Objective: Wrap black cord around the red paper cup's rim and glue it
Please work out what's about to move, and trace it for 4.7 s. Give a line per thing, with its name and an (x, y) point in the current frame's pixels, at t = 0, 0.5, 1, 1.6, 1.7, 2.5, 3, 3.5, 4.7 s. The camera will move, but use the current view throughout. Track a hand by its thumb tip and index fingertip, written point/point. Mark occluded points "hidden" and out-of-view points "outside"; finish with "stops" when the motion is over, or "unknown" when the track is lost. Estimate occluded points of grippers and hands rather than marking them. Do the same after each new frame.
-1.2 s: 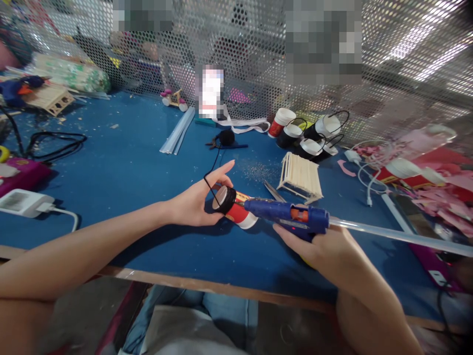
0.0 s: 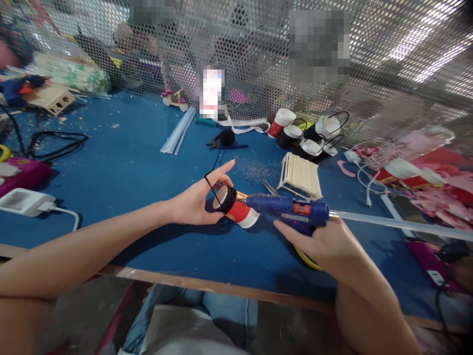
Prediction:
red and white paper cup: (238, 209) (236, 200) (237, 202) (231, 214) (237, 211) (246, 222) (247, 222) (242, 217) (238, 218)
blue hot glue gun: (291, 209) (327, 163) (309, 169) (310, 176) stops
black cord: (208, 182) (207, 179) (209, 177) (209, 179) (219, 174) (242, 178) (243, 184) (244, 185) (236, 185)
left hand: (223, 215)/(236, 162) (222, 208)/(229, 154) (223, 210)/(230, 156) (225, 215)/(235, 159) (226, 216)/(234, 160) (228, 229)/(245, 173) (229, 235)/(245, 179) (234, 215)/(237, 186) (234, 214)/(235, 185)
right hand: (281, 218)/(281, 225) (315, 174)/(319, 185) (308, 173)/(313, 182) (214, 189)/(216, 197) (225, 182)/(224, 191) (244, 188)/(253, 198) (244, 192)/(254, 201) (243, 194)/(248, 202) (236, 197)/(245, 206)

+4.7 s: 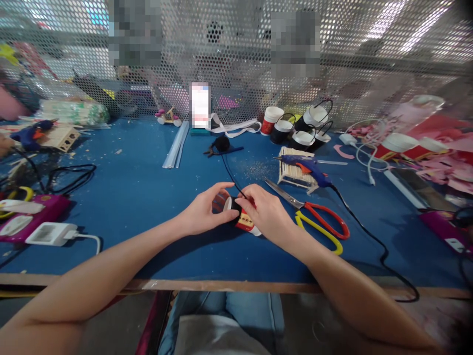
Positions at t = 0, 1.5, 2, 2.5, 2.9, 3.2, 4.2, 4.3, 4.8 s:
red and white paper cup: (244, 218) (258, 258) (238, 198) (234, 193) (235, 187) stops
blue hot glue gun: (307, 167) (307, 167) (307, 165) (299, 162) (292, 160) (278, 175) (272, 197) stops
black cord: (236, 187) (234, 198) (206, 176) (202, 173) (206, 168) stops
left hand: (239, 214)/(236, 187) (244, 253)/(259, 210) (228, 201)/(220, 156) (226, 197)/(217, 159) (226, 196)/(224, 150) (231, 193)/(222, 156) stops
right hand: (239, 198)/(248, 205) (225, 180)/(227, 183) (318, 157)/(317, 159) unknown

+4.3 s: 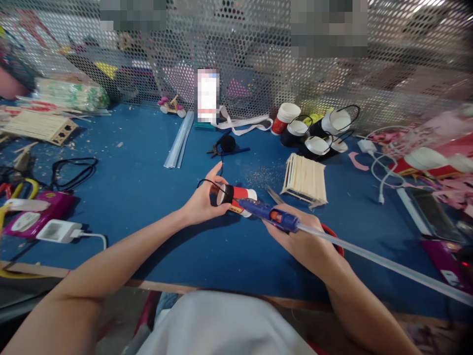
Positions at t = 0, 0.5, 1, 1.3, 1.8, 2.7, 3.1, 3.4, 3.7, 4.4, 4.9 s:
red and white paper cup: (237, 198) (238, 198) (238, 201) (237, 205) (239, 207) (238, 207) (238, 202) (238, 202) (238, 203) (238, 202) (239, 209)
black cord: (206, 180) (207, 181) (208, 184) (209, 187) (209, 191) (209, 189) (208, 184) (207, 183) (208, 184) (208, 184) (210, 193)
left hand: (230, 206)/(222, 163) (230, 207)/(222, 163) (228, 210)/(226, 165) (227, 213)/(230, 168) (227, 215)/(231, 171) (228, 214)/(228, 166) (228, 212)/(223, 164) (228, 211)/(222, 164) (228, 211)/(223, 164) (228, 212)/(223, 164) (226, 218)/(232, 173)
right hand: (269, 219)/(268, 218) (271, 220)/(270, 221) (271, 220)/(271, 222) (272, 216)/(274, 218) (274, 214)/(270, 218) (273, 218)/(275, 222) (270, 223)/(271, 226) (269, 225)/(270, 228) (271, 223)/(271, 227) (271, 225)/(270, 226) (276, 217)/(269, 219)

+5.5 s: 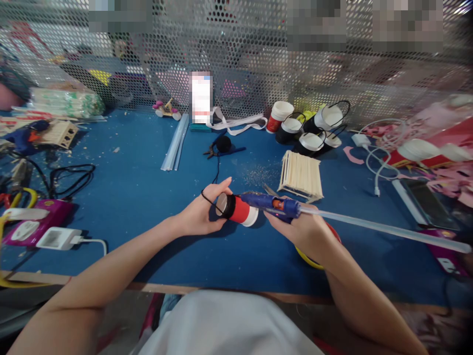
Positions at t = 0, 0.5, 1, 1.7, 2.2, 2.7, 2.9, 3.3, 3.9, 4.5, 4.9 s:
red and white paper cup: (238, 209) (235, 206) (235, 202) (235, 202) (236, 204) (236, 207) (240, 212) (242, 216) (246, 221) (238, 216) (239, 214)
blue hot glue gun: (273, 205) (275, 211) (266, 218) (320, 159) (301, 168) (308, 172) stops
black cord: (208, 198) (206, 192) (205, 186) (205, 190) (206, 190) (216, 186) (231, 181) (234, 182) (228, 185) stops
left hand: (224, 218)/(231, 178) (225, 216)/(225, 168) (226, 213)/(219, 165) (224, 212)/(220, 167) (226, 212)/(224, 167) (226, 216)/(226, 171) (227, 220)/(230, 175) (227, 225)/(234, 181) (229, 229)/(238, 187) (231, 213)/(228, 181) (230, 217)/(229, 178)
right hand: (270, 212)/(268, 216) (271, 218)/(268, 221) (267, 225)/(267, 227) (315, 166)/(321, 179) (290, 174)/(294, 172) (230, 190)/(229, 196) (242, 188)/(244, 190) (244, 188)/(247, 192) (241, 195)/(245, 201) (238, 198)/(238, 201) (240, 196)/(241, 200)

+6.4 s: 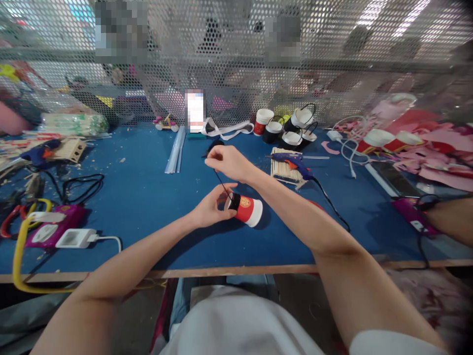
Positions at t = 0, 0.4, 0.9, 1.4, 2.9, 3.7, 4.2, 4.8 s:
red and white paper cup: (245, 209) (251, 222) (253, 221) (251, 222) (253, 216) (249, 211) (243, 207) (236, 205)
blue hot glue gun: (293, 163) (293, 163) (293, 163) (293, 163) (293, 163) (293, 163) (290, 160) (277, 169)
black cord: (220, 180) (218, 195) (247, 181) (245, 182) (218, 175) (213, 196) (211, 192) (206, 187)
left hand: (237, 213)/(237, 188) (241, 228)/(246, 189) (242, 228)/(246, 192) (241, 228)/(243, 198) (244, 226)/(228, 178) (240, 218)/(221, 166) (235, 214)/(226, 169) (229, 209)/(219, 167)
right hand: (207, 162)/(211, 165) (212, 168)/(215, 174) (258, 144)/(254, 148) (247, 176)/(243, 190) (213, 111)/(205, 141) (275, 139)/(273, 147) (296, 170)/(300, 166) (265, 184)/(266, 185)

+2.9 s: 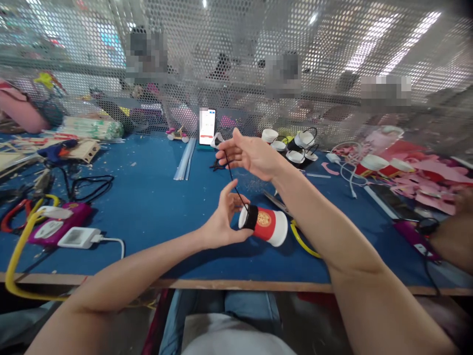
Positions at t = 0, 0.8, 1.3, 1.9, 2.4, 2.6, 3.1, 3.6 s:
red and white paper cup: (264, 224) (259, 219) (251, 216) (245, 213) (242, 209) stops
blue hot glue gun: (298, 179) (298, 179) (295, 176) (285, 181) (279, 211) (277, 215) (278, 218) (278, 219)
black cord: (233, 181) (224, 202) (221, 199) (216, 194) stops
left hand: (254, 233)/(240, 185) (250, 226)/(233, 174) (244, 222)/(236, 178) (237, 217)/(230, 176) stops
right hand: (235, 124)/(222, 150) (283, 154)/(281, 161) (300, 185)/(303, 182) (274, 195)/(275, 196) (272, 216)/(272, 219) (269, 221)/(273, 223) (274, 223)/(274, 223) (275, 224)/(276, 225)

